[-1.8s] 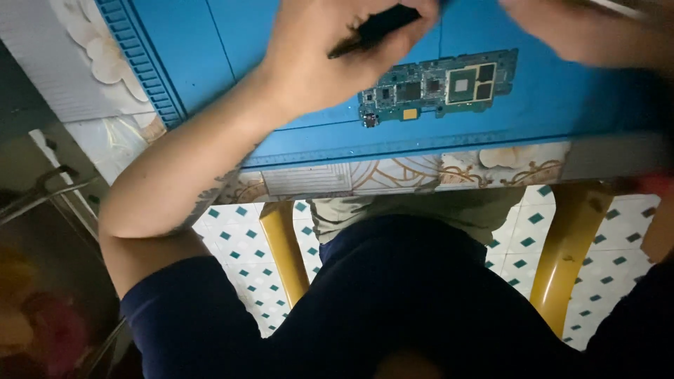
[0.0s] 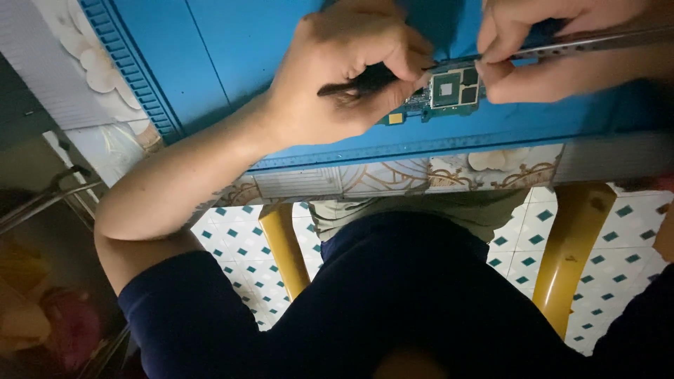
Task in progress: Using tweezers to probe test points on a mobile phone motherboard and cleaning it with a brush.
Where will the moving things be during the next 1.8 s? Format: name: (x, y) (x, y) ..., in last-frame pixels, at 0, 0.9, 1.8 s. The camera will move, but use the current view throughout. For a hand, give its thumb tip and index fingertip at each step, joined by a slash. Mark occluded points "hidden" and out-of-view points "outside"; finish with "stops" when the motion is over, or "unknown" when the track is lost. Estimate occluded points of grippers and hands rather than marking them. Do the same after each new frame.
silver perforated tweezers: (574, 45) (593, 28) (595, 23)
right hand: (483, 83)/(505, 77) (482, 80)/(500, 58) (487, 80)/(499, 61)

